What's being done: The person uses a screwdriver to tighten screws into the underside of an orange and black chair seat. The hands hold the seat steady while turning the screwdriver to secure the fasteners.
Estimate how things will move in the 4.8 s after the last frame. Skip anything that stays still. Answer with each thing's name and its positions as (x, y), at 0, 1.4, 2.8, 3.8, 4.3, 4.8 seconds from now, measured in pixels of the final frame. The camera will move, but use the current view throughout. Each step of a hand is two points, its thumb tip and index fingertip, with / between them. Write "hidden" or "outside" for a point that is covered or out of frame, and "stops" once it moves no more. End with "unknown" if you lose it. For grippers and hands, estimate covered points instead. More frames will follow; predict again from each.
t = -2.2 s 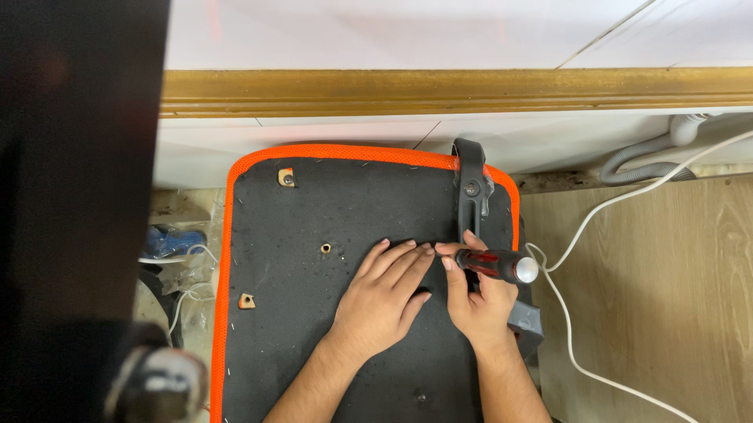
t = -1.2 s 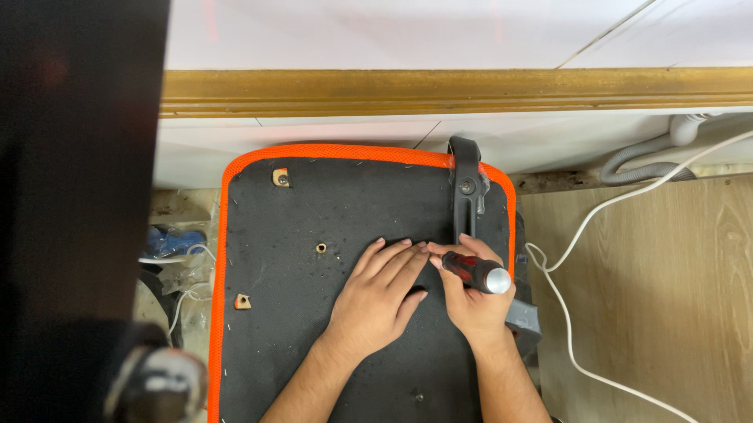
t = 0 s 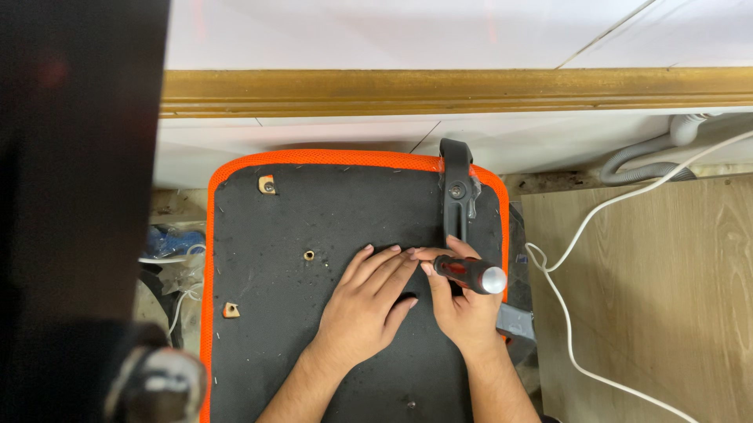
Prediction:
red and black screwdriver: (464, 270) (451, 270) (457, 248) (458, 258) (459, 276) (456, 273)
right hand: (427, 264)/(442, 243) (423, 258)/(425, 250) stops

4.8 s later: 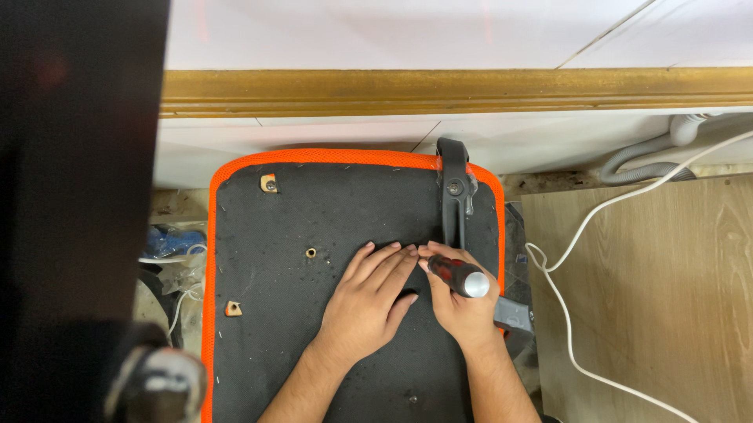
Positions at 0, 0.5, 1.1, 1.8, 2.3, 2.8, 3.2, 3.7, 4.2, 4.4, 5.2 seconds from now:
red and black screwdriver: (454, 273) (462, 274) (469, 253) (472, 259) (466, 263) (468, 266) (471, 259) (467, 275) (469, 274) (469, 266) (447, 294)

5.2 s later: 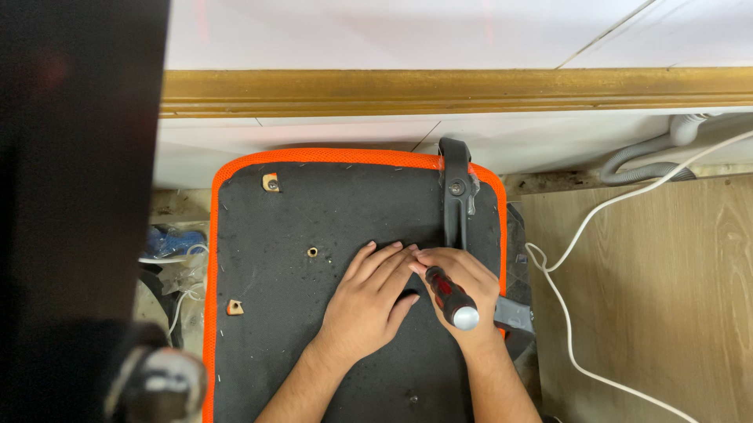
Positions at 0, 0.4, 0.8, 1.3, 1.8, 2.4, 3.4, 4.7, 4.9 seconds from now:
red and black screwdriver: (448, 294) (468, 291) (463, 285) (453, 278) (467, 273) (461, 282) (479, 266) (474, 265) (475, 273)
right hand: (411, 265)/(425, 258) (416, 264)/(429, 258) (422, 262)/(427, 248) (423, 262)/(429, 251) (429, 259)/(438, 243) (427, 265)/(442, 244) (430, 255)/(444, 230) (427, 258)/(444, 236) (430, 261)/(444, 247)

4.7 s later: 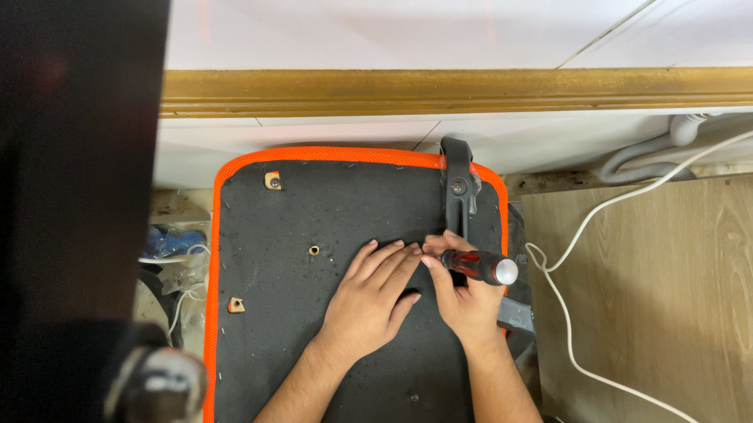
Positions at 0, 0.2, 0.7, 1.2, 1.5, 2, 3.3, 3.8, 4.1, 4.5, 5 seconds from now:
red and black screwdriver: (474, 264) (475, 272) (474, 276) (470, 277) (465, 277) (472, 277) (479, 264) (474, 267) (470, 287) (470, 272) (479, 264)

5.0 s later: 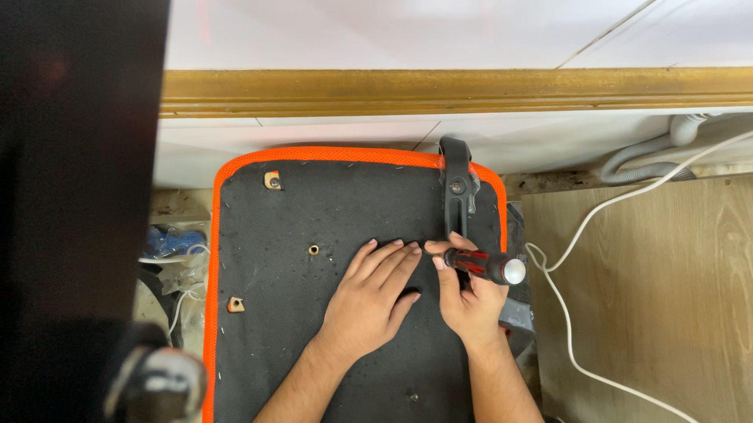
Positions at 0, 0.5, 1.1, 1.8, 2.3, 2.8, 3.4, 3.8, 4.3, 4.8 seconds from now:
red and black screwdriver: (479, 263) (478, 262) (478, 265) (469, 266) (481, 277) (472, 269) (472, 278) (476, 265) (471, 269) (474, 271)

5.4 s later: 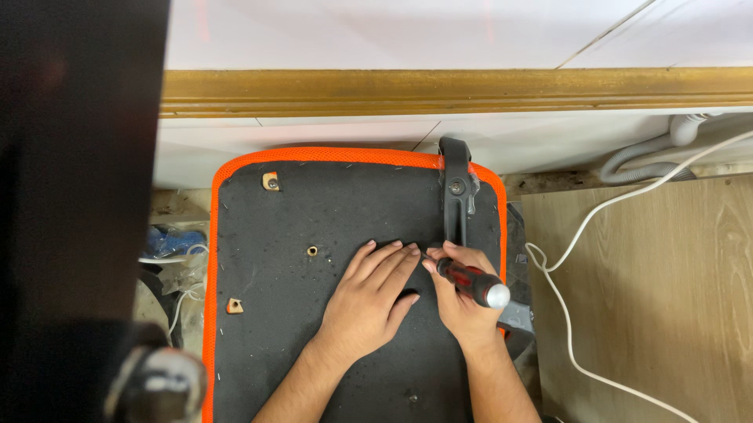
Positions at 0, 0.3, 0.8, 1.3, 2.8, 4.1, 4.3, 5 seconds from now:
red and black screwdriver: (468, 280) (474, 277) (457, 275) (474, 277) (471, 276) (470, 277) (478, 271) (453, 294)

